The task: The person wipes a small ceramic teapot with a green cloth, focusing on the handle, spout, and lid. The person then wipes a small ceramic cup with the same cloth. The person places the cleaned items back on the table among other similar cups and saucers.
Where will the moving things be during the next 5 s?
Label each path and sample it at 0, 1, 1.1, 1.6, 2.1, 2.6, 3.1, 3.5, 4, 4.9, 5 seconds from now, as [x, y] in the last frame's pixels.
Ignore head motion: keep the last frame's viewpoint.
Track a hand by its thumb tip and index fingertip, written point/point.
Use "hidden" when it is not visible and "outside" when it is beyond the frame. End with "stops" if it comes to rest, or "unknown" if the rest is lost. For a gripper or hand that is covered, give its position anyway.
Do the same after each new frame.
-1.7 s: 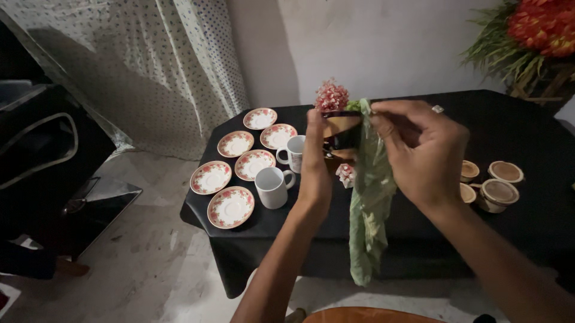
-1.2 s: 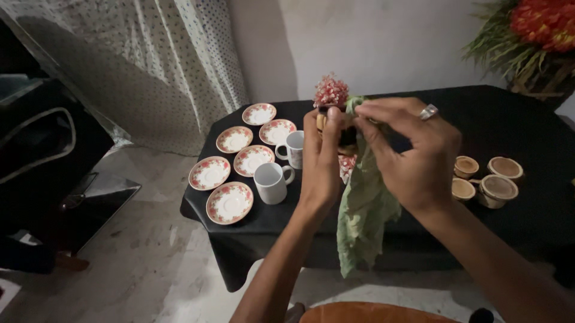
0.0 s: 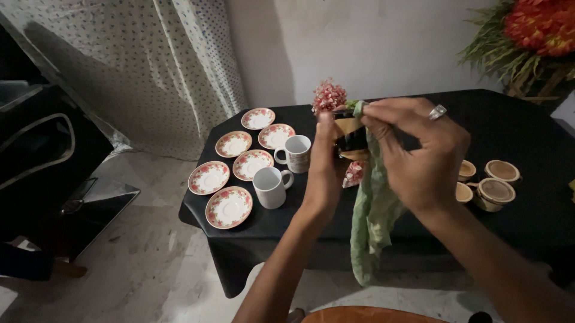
black and tan ceramic cup: [349, 135] [347, 135] [344, 134] [321, 121] [347, 132] [328, 125] [337, 124] [346, 125] [328, 121] stops
green cloth: [373, 199] [366, 205] [366, 204] [358, 213] [374, 193] [361, 209] [374, 186] [376, 193] [371, 212] [363, 213] [361, 214]
left hand: [319, 117]/[353, 121] [317, 123]/[349, 113] [314, 123]/[347, 112] [285, 115]/[329, 104] [318, 116]/[344, 113] [287, 113]/[331, 103] [331, 113]/[342, 110] [335, 118]/[341, 125] [319, 111]/[328, 107] [317, 108]/[329, 125] [315, 107]/[330, 122]
right hand: [366, 116]/[371, 109] [359, 124]/[358, 113] [356, 129]/[354, 117] [349, 149]/[340, 138] [375, 110]/[378, 102] [363, 137]/[359, 125] [383, 106]/[386, 97] [373, 114]/[375, 106] [360, 131]/[358, 124] [361, 143]/[348, 135] [359, 144]/[347, 138]

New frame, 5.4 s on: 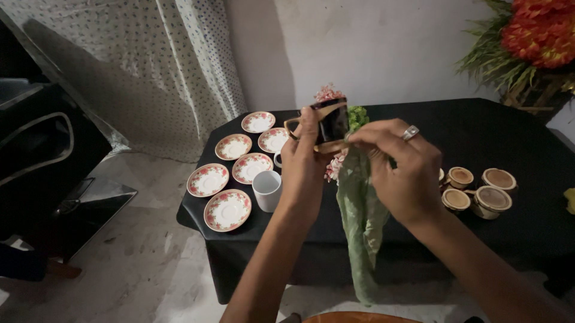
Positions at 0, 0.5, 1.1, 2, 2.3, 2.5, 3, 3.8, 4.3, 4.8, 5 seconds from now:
black and tan ceramic cup: [327, 126] [340, 126] [335, 126] [330, 125] [329, 131] [335, 142] [335, 136] [342, 139] [340, 137] [350, 138] [348, 135]
green cloth: [361, 214] [371, 206] [371, 232] [372, 212] [367, 206] [370, 196] [371, 222] [388, 231] [363, 212] [374, 224] [369, 233]
left hand: [305, 112]/[337, 115] [322, 116]/[327, 109] [332, 121]/[322, 113] [310, 115]/[329, 122] [304, 114]/[334, 115] [312, 116]/[337, 110] [308, 120]/[340, 119] [307, 126]/[341, 123] [311, 124]/[342, 119] [325, 130]/[341, 110] [319, 128]/[335, 107]
right hand: [362, 139]/[357, 135] [371, 129]/[369, 122] [349, 163]/[340, 155] [364, 133]/[358, 129] [369, 128]/[368, 122] [379, 119]/[380, 111] [356, 142]/[351, 135] [362, 135]/[358, 130] [366, 137]/[360, 129] [357, 143]/[359, 132] [347, 158]/[348, 151]

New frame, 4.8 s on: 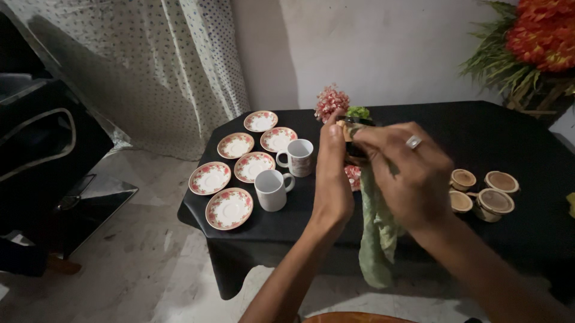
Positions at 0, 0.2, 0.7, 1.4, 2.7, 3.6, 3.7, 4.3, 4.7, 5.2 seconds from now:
black and tan ceramic cup: [354, 137] [352, 134] [348, 139] [339, 130] [345, 133] [346, 130] [343, 130] [350, 136] [341, 128] [353, 137]
green cloth: [377, 224] [372, 233] [367, 202] [360, 228] [370, 200] [361, 226] [360, 221] [372, 215] [357, 223] [373, 211]
left hand: [329, 129]/[344, 109] [323, 127]/[339, 106] [316, 123]/[342, 113] [323, 120]/[336, 120] [329, 119]/[337, 119] [328, 120]/[341, 127] [324, 119]/[339, 127] [337, 122]/[330, 102] [325, 118]/[323, 109] [337, 123]/[350, 112]
right hand: [361, 142]/[363, 131] [351, 157]/[352, 150] [375, 122]/[390, 118] [351, 161]/[352, 156] [380, 124]/[386, 119] [360, 153]/[352, 148] [358, 150]/[356, 144] [371, 131]/[377, 124] [362, 151]/[351, 148] [381, 120]/[387, 120]

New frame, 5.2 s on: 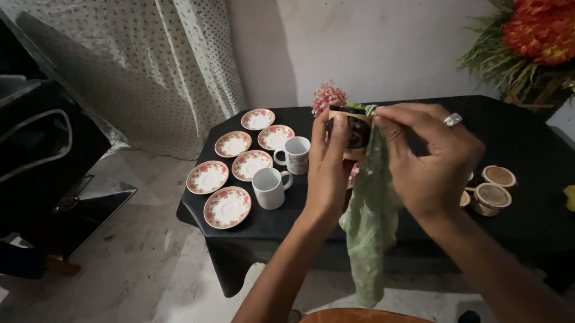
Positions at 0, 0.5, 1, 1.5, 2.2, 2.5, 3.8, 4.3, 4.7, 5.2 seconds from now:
black and tan ceramic cup: [350, 133] [341, 126] [342, 132] [346, 127] [343, 132] [346, 132] [346, 134] [338, 130] [349, 137] [339, 129]
green cloth: [370, 206] [355, 222] [372, 207] [366, 222] [370, 206] [370, 207] [365, 218] [357, 219] [368, 208] [355, 223]
left hand: [334, 118]/[347, 107] [324, 116]/[332, 103] [328, 118]/[338, 113] [331, 122]/[344, 117] [319, 118]/[342, 125] [326, 120]/[348, 125] [329, 121]/[347, 130] [315, 118]/[338, 126] [340, 121]/[348, 128] [318, 115]/[334, 128]
right hand: [378, 115]/[384, 115] [354, 153]/[343, 148] [378, 113]/[384, 112] [363, 140]/[354, 138] [376, 118]/[383, 117] [364, 129]/[370, 121] [358, 137]/[359, 131] [354, 144]/[350, 139] [370, 120]/[376, 118] [348, 156]/[339, 150]

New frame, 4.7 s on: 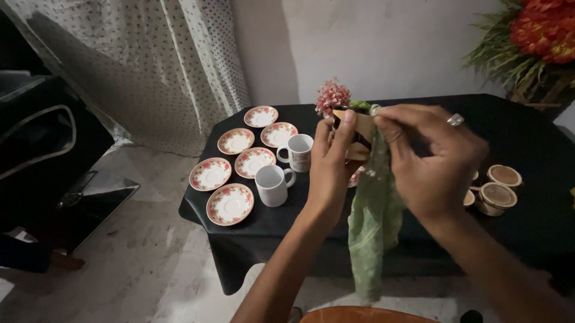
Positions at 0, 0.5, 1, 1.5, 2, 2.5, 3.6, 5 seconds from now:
black and tan ceramic cup: [354, 133] [344, 125] [353, 132] [353, 127] [352, 134] [345, 125] [343, 128] [336, 123]
green cloth: [374, 205] [360, 220] [366, 202] [362, 217] [362, 208] [359, 220] [366, 225] [351, 220]
left hand: [345, 116]/[353, 123] [323, 110]/[339, 123] [328, 115]/[354, 127] [331, 114]/[348, 125] [331, 114]/[349, 121] [328, 114]/[342, 124] [320, 113]/[339, 120] [316, 105]/[339, 115]
right hand: [377, 116]/[383, 113] [354, 151]/[345, 146] [382, 111]/[390, 110] [362, 139]/[357, 129] [378, 119]/[378, 115] [359, 145]/[352, 138] [353, 148]/[349, 142] [353, 150]/[349, 147]

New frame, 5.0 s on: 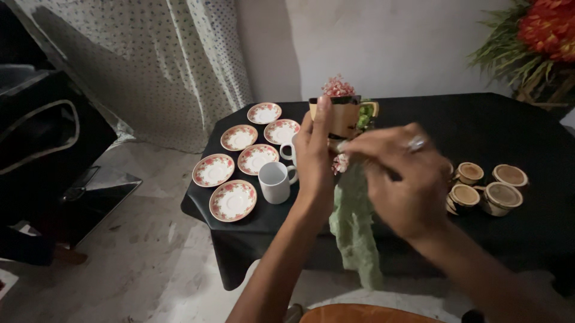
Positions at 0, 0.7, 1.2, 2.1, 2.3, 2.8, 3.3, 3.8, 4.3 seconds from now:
black and tan ceramic cup: [339, 120] [340, 122] [327, 118] [334, 120] [328, 121] [325, 118] [332, 120] stops
green cloth: [354, 217] [362, 202] [357, 197] [365, 209] [359, 222] [384, 204] [385, 221] [351, 224] [359, 220]
left hand: [319, 101]/[341, 112] [333, 108]/[338, 109] [317, 105]/[319, 100] [329, 108]/[339, 107] [318, 108]/[333, 111] [315, 106]/[328, 106] [296, 103]/[346, 109] [305, 106]/[340, 106] [303, 102]/[348, 110]
right hand: [355, 147]/[352, 144] [367, 130]/[374, 121] [372, 120]/[376, 112] [373, 120]/[378, 103] [360, 133]/[363, 124] [377, 119]/[379, 101] [365, 133]/[363, 123] [357, 147]/[348, 141] [355, 146]/[348, 139]

